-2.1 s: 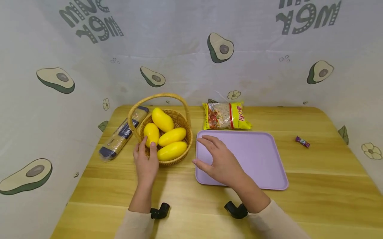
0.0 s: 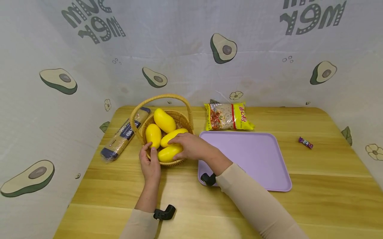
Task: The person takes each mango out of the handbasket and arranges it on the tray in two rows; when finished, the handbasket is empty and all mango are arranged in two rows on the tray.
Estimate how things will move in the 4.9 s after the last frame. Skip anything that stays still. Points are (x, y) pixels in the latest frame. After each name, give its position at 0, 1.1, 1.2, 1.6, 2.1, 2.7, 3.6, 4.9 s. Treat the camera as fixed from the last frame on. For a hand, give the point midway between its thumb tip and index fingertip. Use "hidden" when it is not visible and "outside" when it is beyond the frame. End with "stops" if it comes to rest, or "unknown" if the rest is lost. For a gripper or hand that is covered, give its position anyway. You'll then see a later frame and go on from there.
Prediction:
yellow mango: (171, 153) (170, 154) (170, 153) (173, 142) (190, 139) (197, 151) (213, 142) (206, 135)
right hand: (177, 152) (178, 153) (178, 152) (182, 141) (199, 140) (207, 154) (223, 136) (216, 127)

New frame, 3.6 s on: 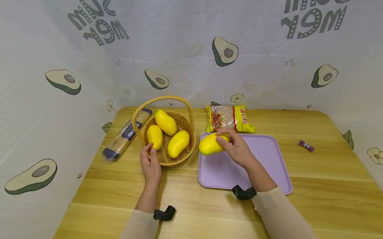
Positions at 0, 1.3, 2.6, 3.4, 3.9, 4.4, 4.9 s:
yellow mango: (214, 143) (207, 136) stops
right hand: (224, 138) (217, 129) stops

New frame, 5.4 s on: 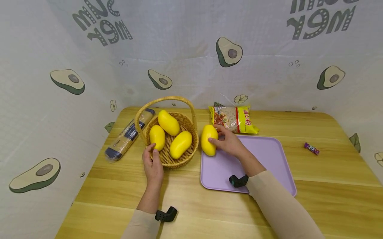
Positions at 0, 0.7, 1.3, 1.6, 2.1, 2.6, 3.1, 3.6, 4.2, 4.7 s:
right hand: (218, 133) (219, 135) (219, 137) (220, 135) (204, 139) (186, 139) (181, 138) (180, 138) (178, 140) (175, 141)

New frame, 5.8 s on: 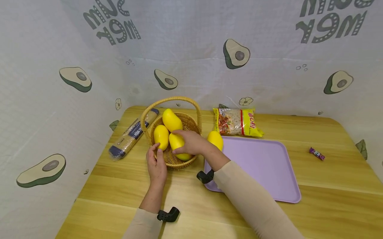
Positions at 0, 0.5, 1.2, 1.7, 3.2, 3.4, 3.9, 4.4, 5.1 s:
yellow mango: (180, 146) (178, 142) (195, 157) (217, 150) (259, 147) stops
right hand: (179, 142) (179, 138) (197, 156) (220, 143) (264, 141) (265, 141) (266, 140) (268, 140) (267, 136)

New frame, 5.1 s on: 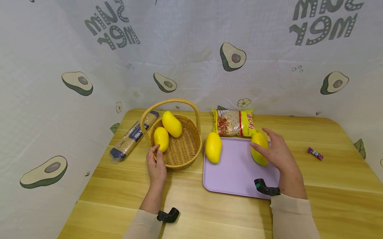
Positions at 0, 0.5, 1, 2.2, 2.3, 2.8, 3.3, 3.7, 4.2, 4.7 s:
right hand: (265, 136) (243, 139) (205, 153) (161, 135) stops

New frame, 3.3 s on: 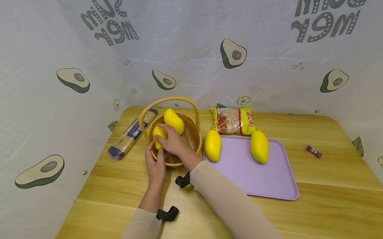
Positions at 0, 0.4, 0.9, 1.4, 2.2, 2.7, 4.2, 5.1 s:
yellow mango: (159, 137) (159, 137) (159, 137) (159, 137) (166, 140) (176, 147) (219, 161) (213, 172)

